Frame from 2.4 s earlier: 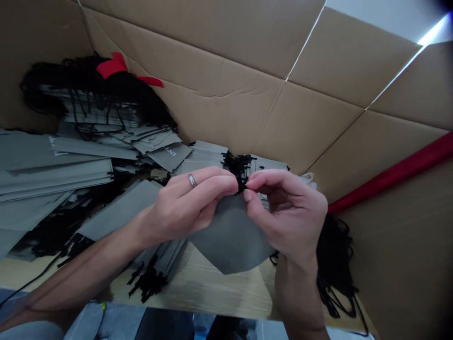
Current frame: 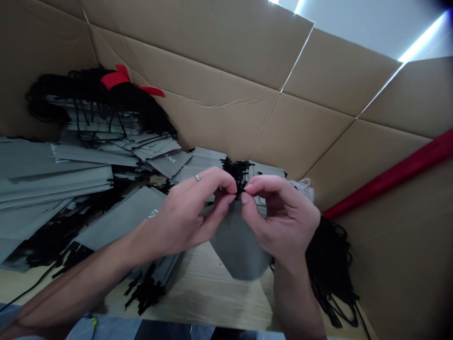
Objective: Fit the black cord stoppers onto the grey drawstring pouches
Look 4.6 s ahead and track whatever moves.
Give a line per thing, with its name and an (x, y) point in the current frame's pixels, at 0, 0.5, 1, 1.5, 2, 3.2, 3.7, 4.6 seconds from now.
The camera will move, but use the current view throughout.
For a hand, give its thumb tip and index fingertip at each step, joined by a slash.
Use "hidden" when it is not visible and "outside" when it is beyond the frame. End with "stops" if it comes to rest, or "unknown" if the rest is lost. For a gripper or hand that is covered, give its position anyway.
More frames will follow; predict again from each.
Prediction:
grey INTEX pouch with black drawstring: (239, 238) (231, 225) (222, 216) (211, 243) (212, 236) (202, 250) (208, 235) (210, 243)
left hand: (229, 196)/(235, 198) (241, 201)/(240, 191) (230, 199)/(237, 203) (221, 221)/(230, 232) (225, 212)/(230, 214) (219, 214)/(221, 226) (225, 208)/(230, 214) (229, 207)/(228, 215)
right hand: (246, 194)/(246, 193) (249, 196)/(253, 197) (239, 212)/(242, 205) (242, 218)/(247, 213) (234, 221)/(236, 217) (250, 208)/(259, 222) (244, 210)/(248, 221) (254, 196)/(254, 211)

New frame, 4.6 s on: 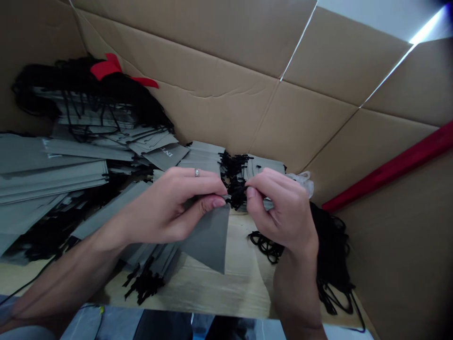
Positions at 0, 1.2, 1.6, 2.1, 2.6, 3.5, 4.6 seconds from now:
grey INTEX pouch with black drawstring: (202, 236) (188, 271) (197, 237) (211, 208) (200, 242) (202, 242) (195, 242)
left hand: (222, 200)/(221, 208) (228, 223)/(223, 242) (220, 195)/(223, 207) (216, 190)/(221, 195) (214, 197)/(219, 214) (213, 194)/(215, 209) (206, 204)/(215, 222)
right hand: (248, 189)/(248, 204) (241, 218)/(244, 208) (245, 189)/(232, 190) (240, 187)/(241, 201) (246, 184)/(251, 202) (247, 191)/(236, 183) (239, 186)/(234, 200)

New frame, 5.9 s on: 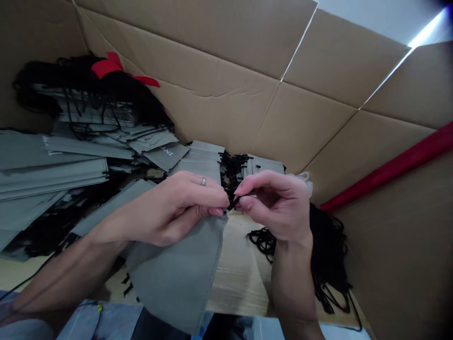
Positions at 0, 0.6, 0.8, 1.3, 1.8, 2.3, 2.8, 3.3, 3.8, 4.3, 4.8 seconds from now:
grey INTEX pouch with black drawstring: (178, 264) (170, 271) (172, 270) (178, 262) (195, 254) (148, 262) (224, 214) (227, 209) (223, 207) (212, 225) (224, 211)
left hand: (211, 204)/(207, 225) (219, 203)/(207, 221) (218, 202)/(209, 221) (209, 207)/(211, 228) (224, 193)/(207, 209) (209, 177)/(202, 212) (217, 187)/(226, 182) (234, 191)/(234, 185) (232, 188)/(232, 185) (228, 191)/(231, 193) (226, 196)/(227, 195)
right hand: (236, 203)/(237, 196) (244, 201)/(248, 184) (250, 197)/(244, 186) (242, 190)/(237, 207) (246, 186)/(232, 177) (203, 213)/(201, 206) (226, 189)/(232, 179) (239, 182)/(238, 181) (237, 188)/(238, 185) (242, 189)/(237, 193) (238, 191)/(234, 196)

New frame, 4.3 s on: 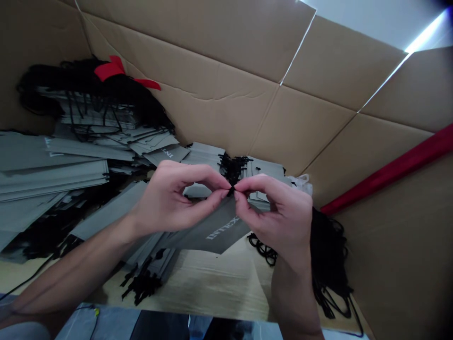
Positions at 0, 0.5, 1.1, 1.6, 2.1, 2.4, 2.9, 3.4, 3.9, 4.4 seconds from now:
grey INTEX pouch with black drawstring: (211, 227) (223, 213) (220, 226) (228, 214) (216, 234) (224, 207) (223, 219) (223, 217) (218, 233) (227, 209)
left hand: (227, 192)/(230, 194) (225, 198)/(226, 197) (224, 196)/(226, 197) (230, 195)/(229, 196) (228, 196)/(227, 197) (224, 196)/(227, 199) (224, 199)/(230, 198) (228, 195)/(227, 199) (223, 199)/(224, 200) (226, 208)/(230, 200)

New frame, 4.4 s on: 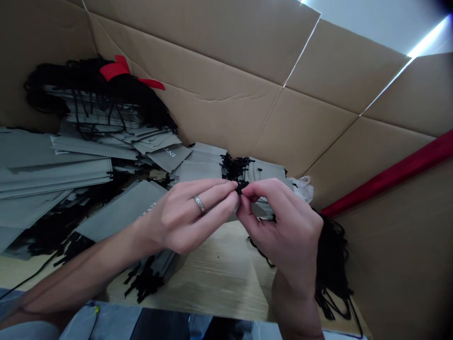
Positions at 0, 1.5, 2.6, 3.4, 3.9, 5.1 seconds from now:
grey INTEX pouch with black drawstring: (232, 210) (228, 208) (200, 243) (234, 253) (235, 245) (225, 226)
left hand: (231, 209)/(235, 201) (236, 187)/(239, 188) (227, 204)/(228, 213) (237, 202)/(239, 202) (240, 206)/(240, 204) (237, 195)/(238, 205)
right hand: (247, 194)/(243, 203) (248, 195)/(253, 179) (242, 218)/(243, 199) (245, 198)/(252, 194) (249, 201)/(256, 195) (248, 198)/(248, 183)

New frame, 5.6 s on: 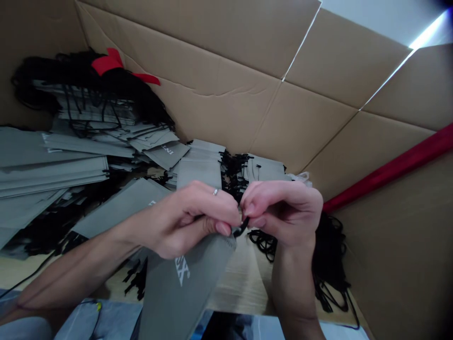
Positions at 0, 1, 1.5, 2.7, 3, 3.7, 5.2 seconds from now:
grey INTEX pouch with black drawstring: (181, 274) (205, 224) (204, 229) (189, 245) (190, 243) (197, 243) (198, 239)
left hand: (233, 220)/(222, 245) (219, 196)/(230, 212) (225, 196)/(227, 213) (220, 184)/(209, 204) stops
right hand: (243, 226)/(248, 216) (255, 178)/(263, 207) (254, 202)/(249, 200) (241, 202)/(226, 196) (243, 195)/(230, 192) (234, 193)/(243, 209) (242, 186)/(234, 194)

